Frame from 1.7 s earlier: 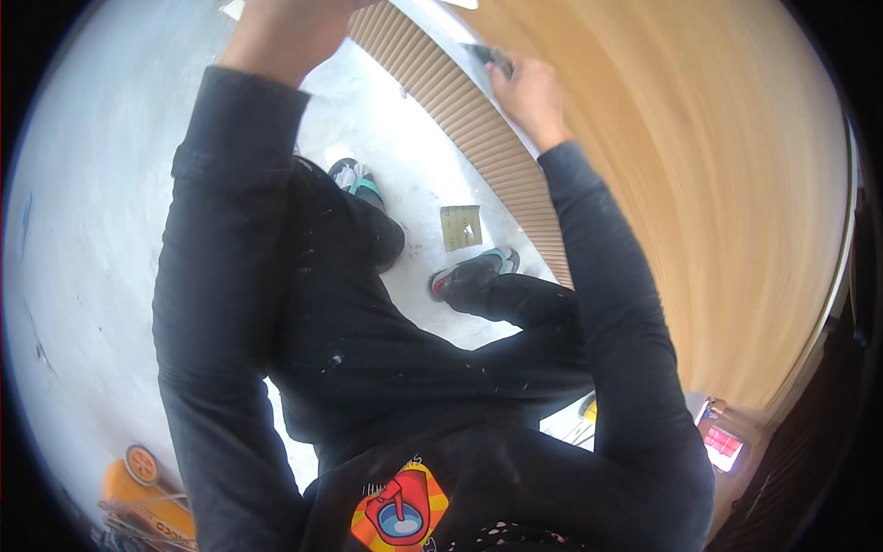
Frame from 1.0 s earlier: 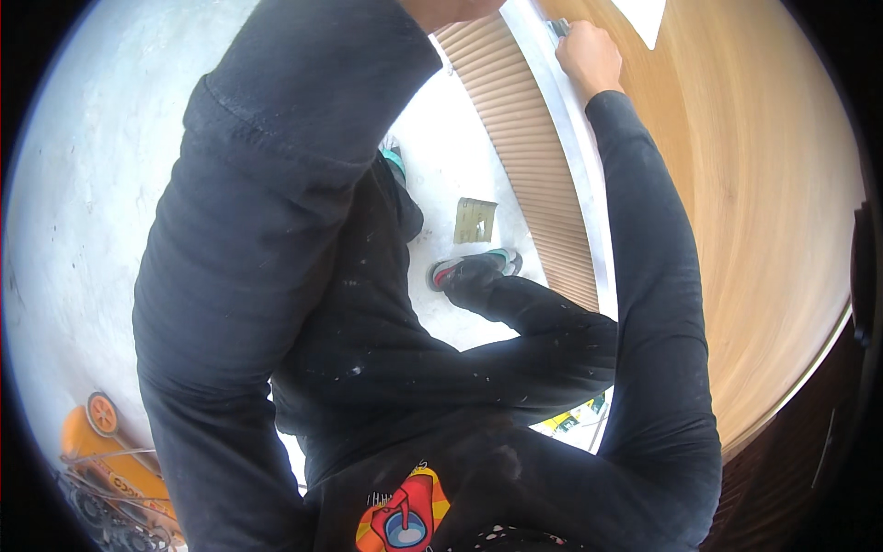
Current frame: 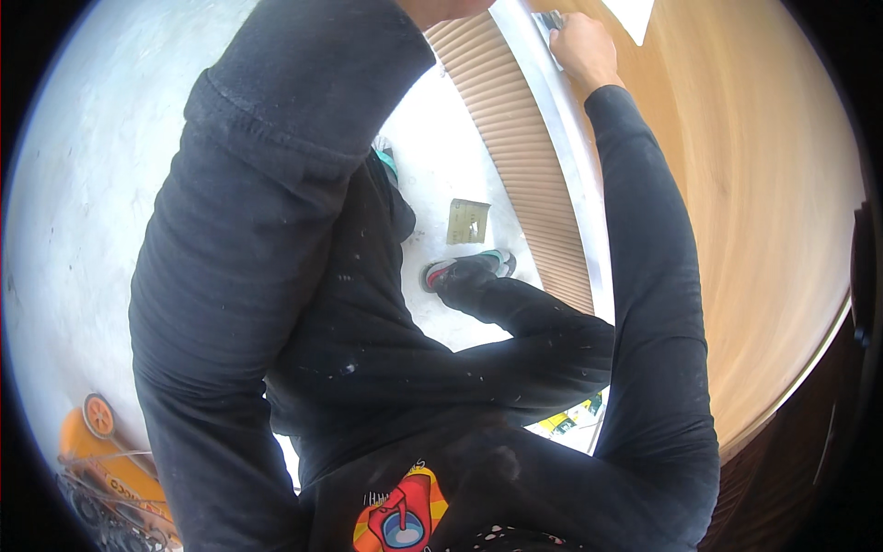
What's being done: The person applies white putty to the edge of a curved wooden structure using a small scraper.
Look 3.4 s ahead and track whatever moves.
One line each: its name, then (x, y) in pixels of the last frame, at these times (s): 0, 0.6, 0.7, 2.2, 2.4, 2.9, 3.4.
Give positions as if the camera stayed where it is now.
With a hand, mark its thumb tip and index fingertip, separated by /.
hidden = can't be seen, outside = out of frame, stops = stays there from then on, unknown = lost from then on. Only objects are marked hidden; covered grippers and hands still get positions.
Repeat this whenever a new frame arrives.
small metal putty scraper: (548, 28) (536, 27) (545, 25) (518, 28) (547, 16) stops
right hand: (557, 31)/(559, 22) (545, 4)/(543, 1) outside (532, 8)/(530, 1) outside (555, 26)/(557, 23) (552, 21)/(555, 29)

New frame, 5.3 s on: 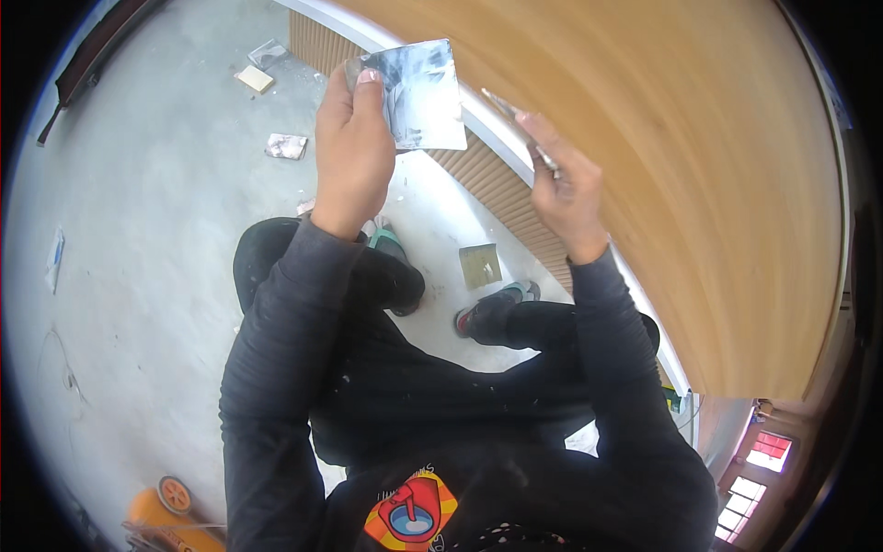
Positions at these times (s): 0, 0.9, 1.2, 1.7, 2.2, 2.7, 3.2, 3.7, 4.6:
small metal putty scraper: (519, 121) (464, 67) (457, 62) (455, 67) (472, 75) (468, 77) (479, 78) (461, 68) (477, 69)
wide putty-smeared metal blade: (408, 97) (393, 46) (405, 38) (416, 40) (413, 37) (401, 43) (418, 44) (405, 39) (422, 40)
left hand: (367, 76)/(390, 70) outside (306, 7)/(306, 0) (315, 12)/(314, 7) (310, 23)/(308, 12) (304, 26)/(299, 13) (309, 22)/(308, 12) (315, 37)/(310, 20) (309, 17)/(312, 5)
right hand: (541, 165)/(512, 122) (463, 68)/(469, 63) (459, 70)/(464, 64) (463, 72)/(471, 65) (478, 75)/(482, 70) (479, 82)/(479, 79) (480, 71)/(485, 64) (469, 75)/(471, 71) (475, 61)/(484, 57)

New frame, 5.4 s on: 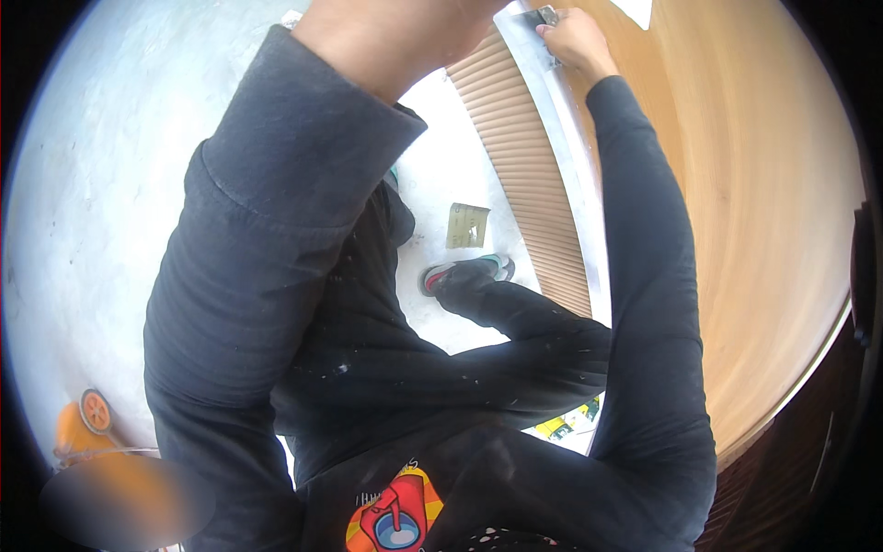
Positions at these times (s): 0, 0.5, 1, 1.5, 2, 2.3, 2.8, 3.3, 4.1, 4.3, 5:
small metal putty scraper: (539, 19) (562, 44) (550, 34) (507, 117) (548, 21) (536, 11) (537, 3) (437, 172) (516, 200) (505, 197) (528, 221)
wide putty-smeared metal blade: (635, 10) (638, 10) (638, 8) (624, 16) (641, 19) outside (646, 4) outside (452, 147) (450, 140) (475, 147)
right hand: (545, 24)/(552, 17) (565, 39)/(572, 38) (559, 46)/(556, 42) (514, 110)/(524, 104) (550, 30)/(552, 26) (540, 18)/(545, 14) (536, 13)/(536, 9) (448, 165)/(447, 161) (488, 245)/(530, 230) (490, 245)/(514, 218) (548, 233)/(534, 202)

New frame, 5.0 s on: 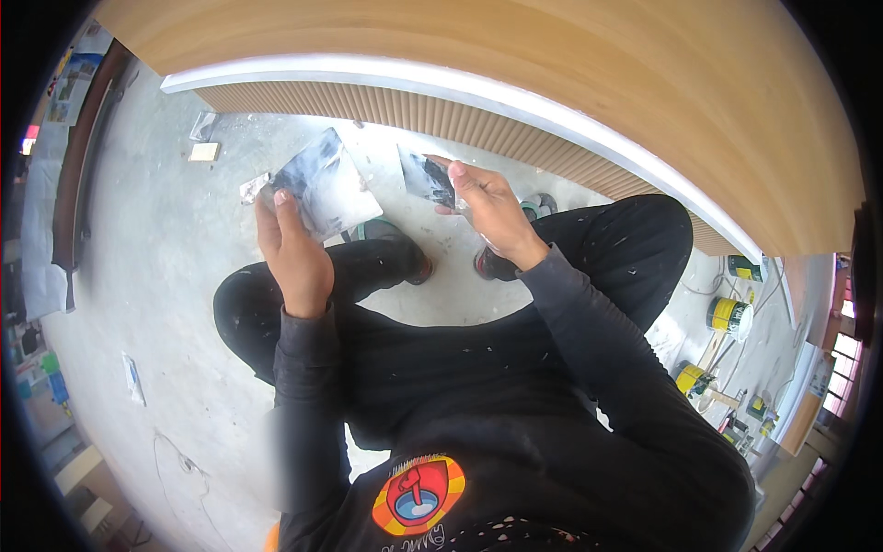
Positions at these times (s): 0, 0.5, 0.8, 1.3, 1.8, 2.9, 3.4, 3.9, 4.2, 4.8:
small metal putty scraper: (429, 178) (411, 161) (384, 207) (385, 175) (486, 154) (648, 212) (677, 219) (674, 205) (680, 215) (666, 191)
wide putty-smeared metal blade: (324, 186) (354, 194) (334, 185) (350, 194) (355, 134) (714, 117) (682, 149) (674, 150) (670, 142) (672, 142)
left hand: (279, 192)/(287, 172) (325, 190)/(327, 174) (302, 189)/(300, 171) (314, 184)/(338, 165) (321, 150)/(318, 123) (726, 93)/(723, 71) (680, 135)/(702, 125) (666, 137)/(693, 135) (659, 135)/(688, 125) (665, 133)/(687, 127)
right hand: (448, 172)/(427, 160) (421, 195)/(406, 170) (395, 245)/(380, 229) (412, 207)/(397, 172) (504, 189)/(489, 158) (669, 238)/(662, 208) (669, 209)/(679, 212) (660, 188)/(675, 194) (672, 208)/(684, 208) (664, 200)/(667, 192)

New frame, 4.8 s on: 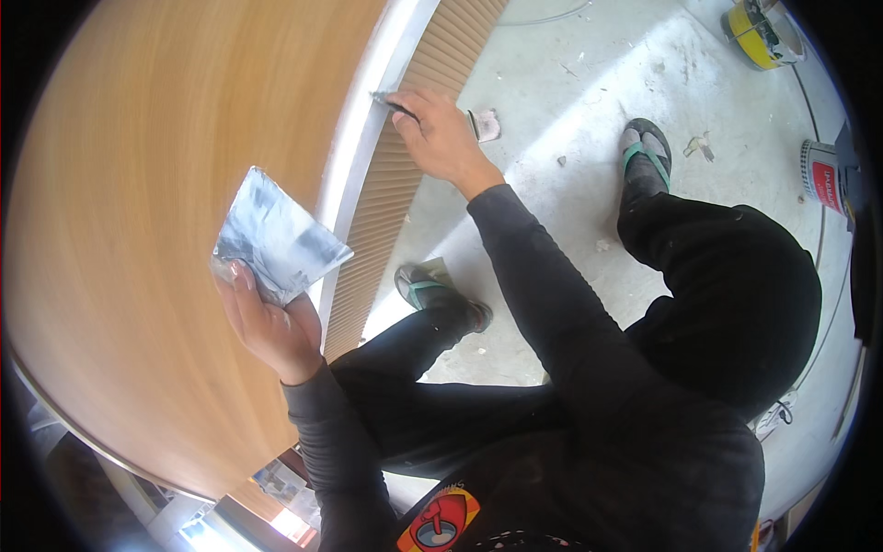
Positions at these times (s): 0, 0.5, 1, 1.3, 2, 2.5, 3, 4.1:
small metal putty scraper: (392, 103) (392, 110) (406, 74) (394, 113) (445, 67) (400, 102) (443, 34) (463, 26)
left hand: (268, 265)/(242, 252) (240, 267)/(239, 234) (256, 268)/(240, 246) (249, 270)/(232, 249) (271, 263)/(242, 249) (252, 268)/(233, 243) (237, 264)/(228, 234) (231, 261)/(215, 231)
right hand: (405, 111)/(397, 96) (386, 142)/(389, 119) (410, 93)/(407, 75) (398, 129)/(396, 106) (439, 86)/(444, 62) (409, 115)/(404, 95) (422, 60)/(432, 38) (447, 43)/(455, 24)

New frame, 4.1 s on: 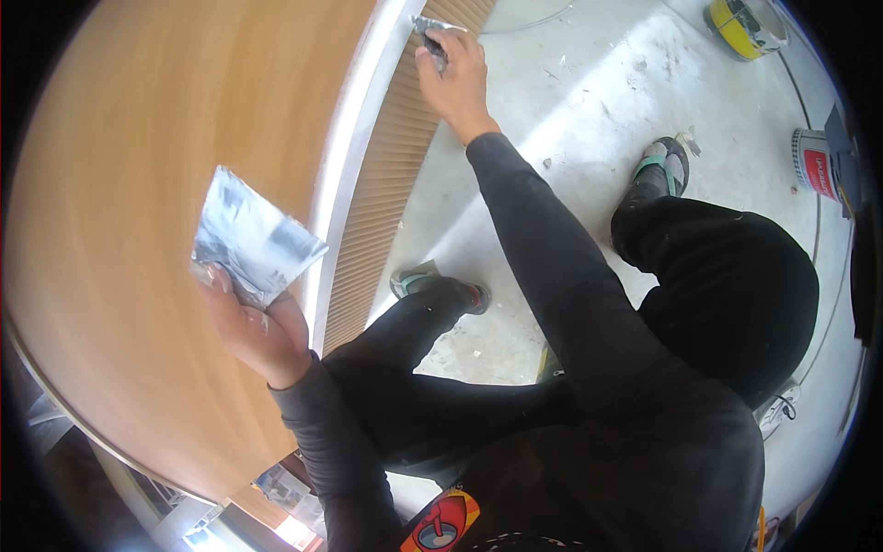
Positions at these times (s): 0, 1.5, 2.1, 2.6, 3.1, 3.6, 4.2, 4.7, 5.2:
small metal putty scraper: (435, 37) (430, 14) (413, 19) outside outside (435, 32) (420, 20) (400, 36) outside
wide putty-smeared metal blade: (254, 240) (266, 133) (267, 125) (277, 118) (276, 121) (284, 109) stops
left hand: (221, 270)/(207, 243) (216, 160)/(218, 136) (216, 147)/(228, 121) (220, 137)/(234, 110) (221, 139)/(234, 113) (236, 128)/(243, 110) (226, 130)/(239, 107) (230, 137)/(243, 118) (231, 130)/(248, 108)
right hand: (420, 55)/(427, 37) (413, 38)/(420, 21) (415, 30)/(414, 19) (423, 6)/outside (446, 1)/outside (425, 45)/(422, 35) (410, 34)/(415, 17) (418, 39)/(416, 30) outside

